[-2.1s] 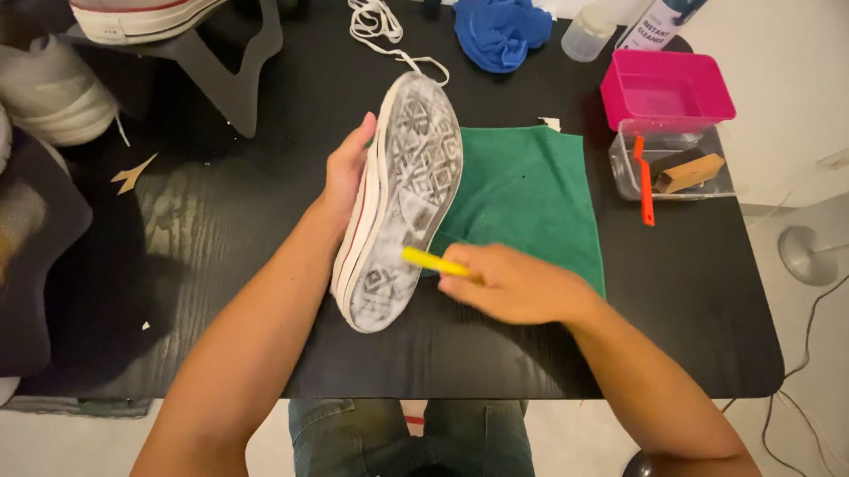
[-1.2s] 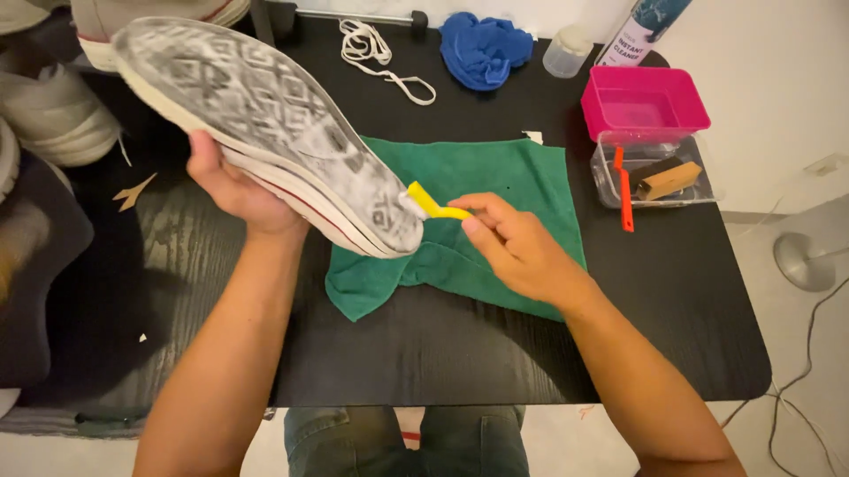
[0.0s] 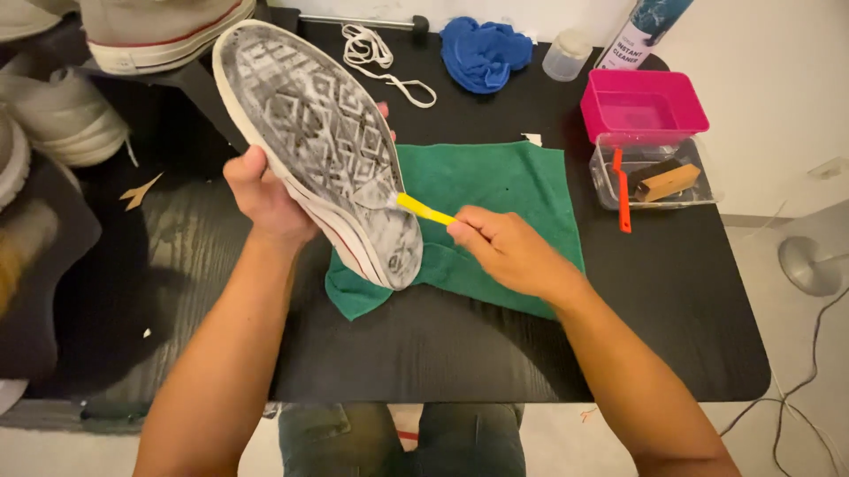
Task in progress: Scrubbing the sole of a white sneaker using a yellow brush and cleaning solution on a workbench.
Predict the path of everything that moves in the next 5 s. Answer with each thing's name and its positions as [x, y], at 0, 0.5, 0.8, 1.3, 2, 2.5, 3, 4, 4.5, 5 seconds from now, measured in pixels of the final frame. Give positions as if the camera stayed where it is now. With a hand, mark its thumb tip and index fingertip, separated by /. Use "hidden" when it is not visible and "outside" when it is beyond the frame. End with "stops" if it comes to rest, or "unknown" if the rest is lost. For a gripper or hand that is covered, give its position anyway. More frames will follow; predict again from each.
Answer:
white sneaker with soapy sole: [325, 152] [347, 110] [360, 121] [340, 121] [333, 121] [302, 127] [312, 128] [324, 125] [345, 136] [364, 147]
yellow brush: [434, 215] [456, 143] [441, 150] [437, 144] [422, 232] [414, 245] [412, 204] [417, 203] [429, 153] [443, 178]
left hand: [254, 145]/[318, 81] [255, 8]/outside [288, 17]/outside outside/[330, 1] outside outside/[255, 3] outside/[279, 6] outside outside/[355, 22] outside/[389, 44]
right hand: [455, 221]/[463, 248] [465, 154]/[479, 178] [444, 156]/[495, 177] [445, 152]/[470, 172] [429, 237]/[478, 230] [420, 248]/[468, 236] [413, 212]/[449, 216] [419, 211]/[464, 221] [448, 147]/[467, 181] [461, 159]/[486, 217]

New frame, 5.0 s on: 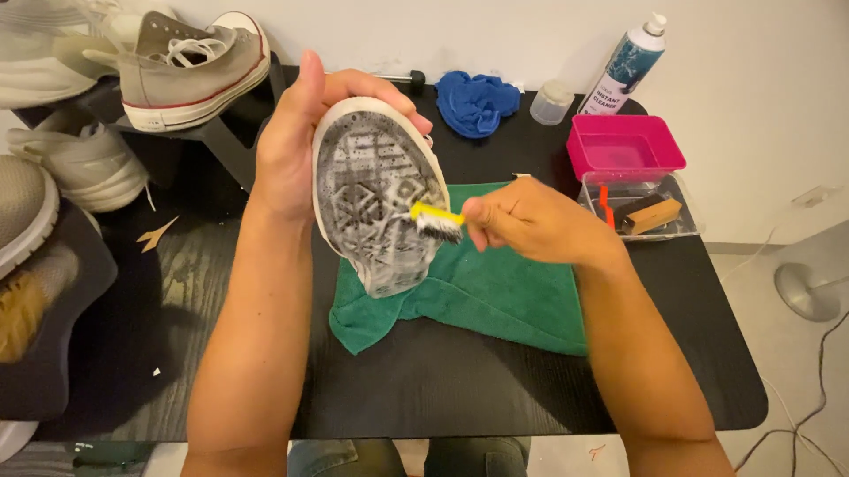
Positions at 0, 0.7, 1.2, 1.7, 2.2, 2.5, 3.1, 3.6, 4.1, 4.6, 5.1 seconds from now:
white sneaker with soapy sole: [379, 196] [377, 183] [399, 187] [406, 190] [416, 195] [422, 200] [416, 194] [388, 185] [384, 181] [380, 180] [371, 178]
yellow brush: [448, 219] [487, 160] [455, 172] [455, 201] [485, 168] [482, 170] [456, 212] [437, 237] [432, 235] [438, 239] [441, 258]
left hand: [311, 57]/[403, 111] [298, 38]/[386, 80] [352, 67]/[409, 89] [374, 78]/[424, 95] [401, 91]/[452, 105] [405, 94]/[457, 115] [385, 84]/[439, 101] [338, 62]/[401, 85] [327, 58]/[390, 78] [321, 57]/[381, 77] [308, 54]/[365, 73]
right hand: [465, 202]/[488, 254] [501, 175]/[491, 152] [476, 188]/[461, 164] [470, 212]/[474, 225] [498, 184]/[498, 195] [497, 187]/[489, 192] [464, 220]/[489, 246] [445, 240]/[491, 254] [440, 238]/[453, 252] [442, 243]/[462, 259] [441, 263]/[478, 273]

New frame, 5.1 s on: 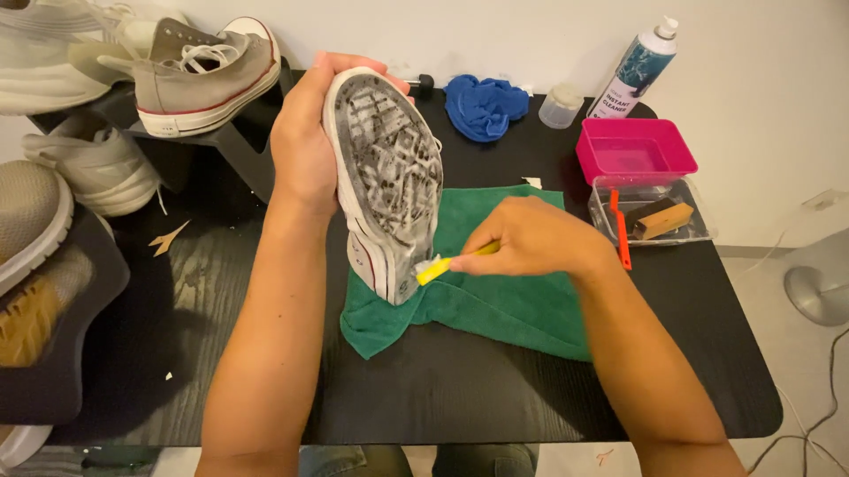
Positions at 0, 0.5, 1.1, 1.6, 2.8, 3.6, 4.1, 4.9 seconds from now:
white sneaker with soapy sole: [386, 183] [395, 185] [407, 187] [406, 190] [442, 207] [421, 201] [401, 191] [403, 192]
yellow brush: [452, 262] [454, 189] [436, 238] [465, 162] [476, 201] [489, 184] [478, 147] [476, 182]
left hand: [326, 59]/[382, 78] [343, 65]/[405, 84] [357, 67]/[419, 86] [360, 68]/[413, 86] [412, 102]/[458, 112] [393, 86]/[444, 105] [353, 74]/[408, 91] [361, 70]/[421, 93]
right hand: [452, 267]/[490, 278] [464, 200]/[464, 201] [449, 246]/[470, 262] [485, 174]/[494, 218] [503, 207]/[532, 265] [502, 188]/[553, 227] [505, 170]/[484, 148] [478, 195]/[508, 230]

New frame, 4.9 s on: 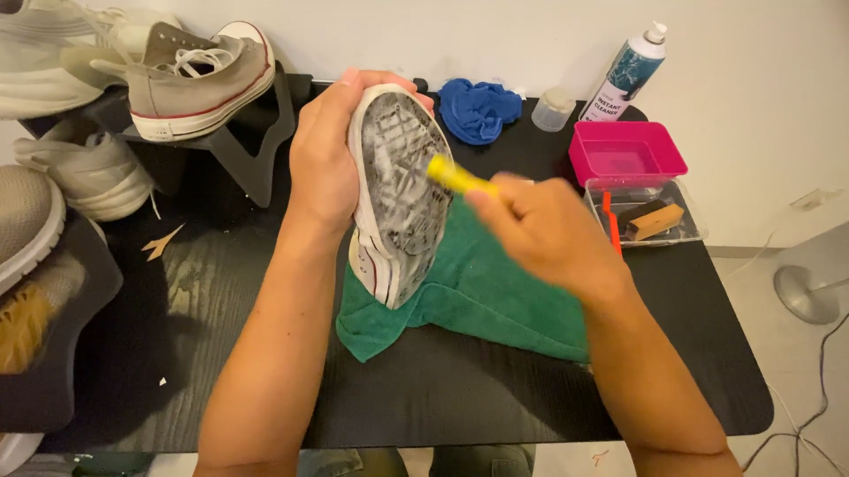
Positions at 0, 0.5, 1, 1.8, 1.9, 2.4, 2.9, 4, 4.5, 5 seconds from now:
white sneaker with soapy sole: [399, 193] [403, 194] [388, 188] [386, 186] [383, 187] [406, 196] [413, 193] [454, 213] [454, 213] [440, 210]
yellow brush: [471, 184] [478, 161] [441, 216] [459, 232] [458, 217] [492, 185] [471, 164] [508, 212] [500, 211] [482, 232]
left hand: [357, 73]/[416, 96] [365, 74]/[426, 104] [332, 67]/[393, 90] [332, 64]/[397, 92] [329, 67]/[393, 91] [364, 75]/[430, 104] [379, 77]/[435, 98] [427, 122]/[483, 131] [439, 125]/[483, 133] [424, 110]/[469, 126]
right hand: [473, 196]/[503, 231] [503, 177]/[512, 205] [448, 221]/[483, 246] [463, 236]/[520, 241] [463, 222]/[516, 232] [498, 197]/[497, 197] [491, 172]/[498, 210] [508, 219]/[549, 246] [497, 220]/[544, 240] [480, 243]/[521, 260]

